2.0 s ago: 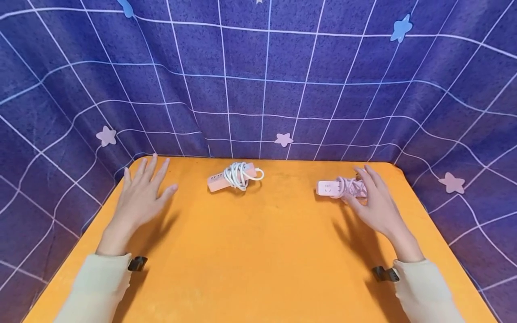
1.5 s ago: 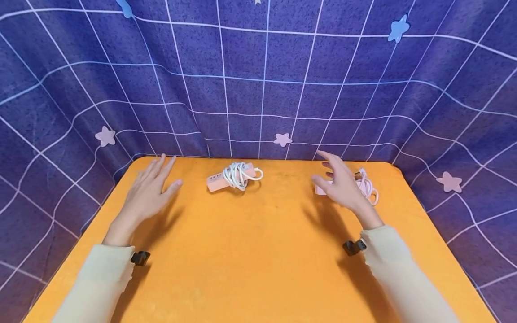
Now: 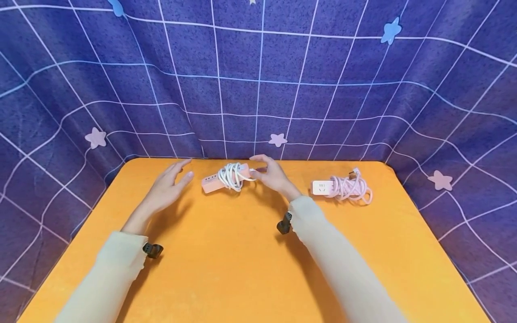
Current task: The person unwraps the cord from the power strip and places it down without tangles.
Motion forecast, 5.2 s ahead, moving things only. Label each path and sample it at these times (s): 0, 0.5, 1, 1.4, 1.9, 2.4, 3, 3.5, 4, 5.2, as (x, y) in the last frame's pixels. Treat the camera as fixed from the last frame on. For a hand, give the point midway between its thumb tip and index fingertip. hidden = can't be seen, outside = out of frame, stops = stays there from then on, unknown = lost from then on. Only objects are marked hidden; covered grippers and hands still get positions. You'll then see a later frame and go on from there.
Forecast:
pink power strip with white cord: (228, 179) (228, 178) (228, 180) (228, 179) (230, 180) (244, 173) (257, 173) (258, 175) (260, 179) (262, 184)
left hand: (186, 165) (187, 167) (186, 168) (186, 168) (186, 167) (192, 163) (209, 156) (224, 154) (242, 156) (257, 171)
right hand: (245, 166) (239, 169) (235, 176) (233, 177) (237, 178) (252, 172) (268, 172) (270, 176) (273, 179) (276, 185)

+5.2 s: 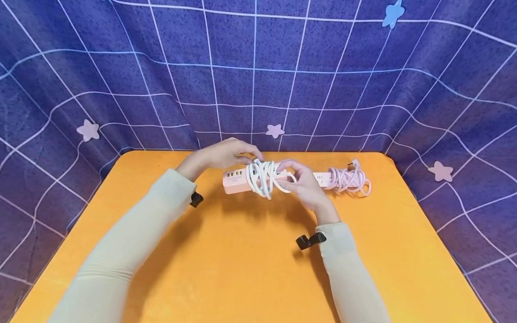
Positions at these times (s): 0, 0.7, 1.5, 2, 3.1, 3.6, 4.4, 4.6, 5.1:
pink power strip with white cord: (257, 178) (258, 175) (261, 172) (264, 169) (269, 161) (269, 161) (268, 162) stops
left hand: (252, 164) (252, 158) (249, 154) (247, 153) (230, 170) (222, 185) (213, 200) (210, 201) (204, 202)
right hand: (272, 178) (273, 176) (276, 172) (276, 170) (283, 164) stops

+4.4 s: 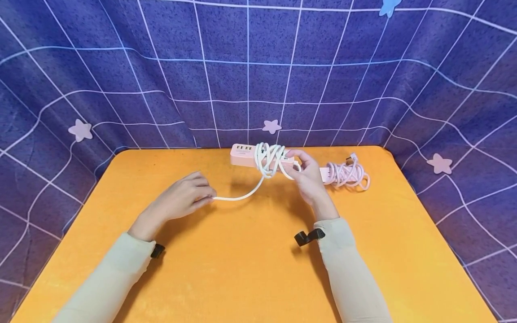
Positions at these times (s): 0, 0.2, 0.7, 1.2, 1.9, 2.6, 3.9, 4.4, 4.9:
left hand: (209, 198) (206, 200) (201, 201) (204, 200) (229, 192) (228, 197) (221, 170) (218, 154) (217, 141)

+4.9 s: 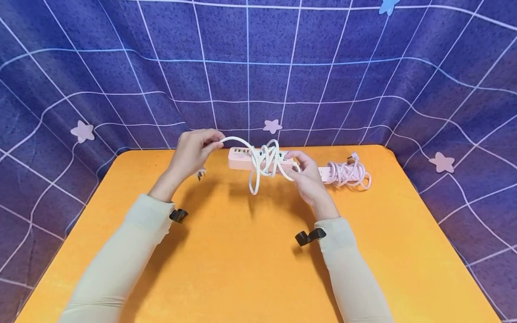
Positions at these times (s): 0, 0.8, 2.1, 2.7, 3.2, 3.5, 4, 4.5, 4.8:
left hand: (218, 142) (210, 148) (178, 178) (171, 203) (169, 205) (167, 202) (194, 180) (211, 176) (216, 177)

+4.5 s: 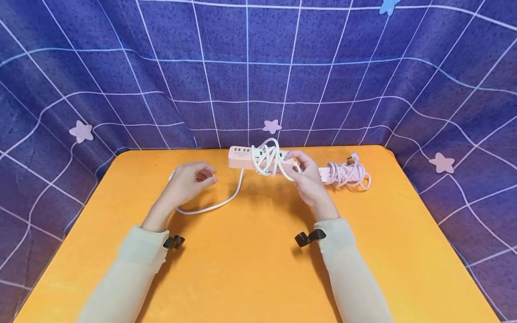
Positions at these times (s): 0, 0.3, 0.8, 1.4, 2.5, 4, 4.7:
left hand: (210, 176) (216, 178) (221, 185) (224, 197) (220, 196) (212, 166) (201, 156)

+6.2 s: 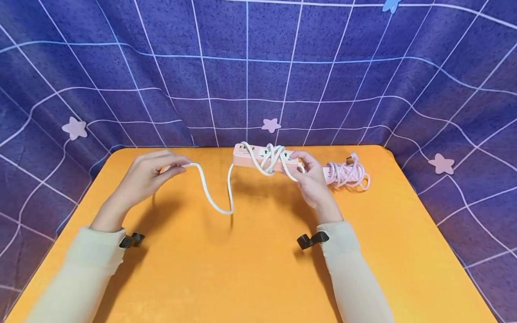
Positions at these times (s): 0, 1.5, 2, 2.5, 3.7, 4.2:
left hand: (181, 168) (150, 220) (150, 216) (158, 202) (205, 166) (219, 160)

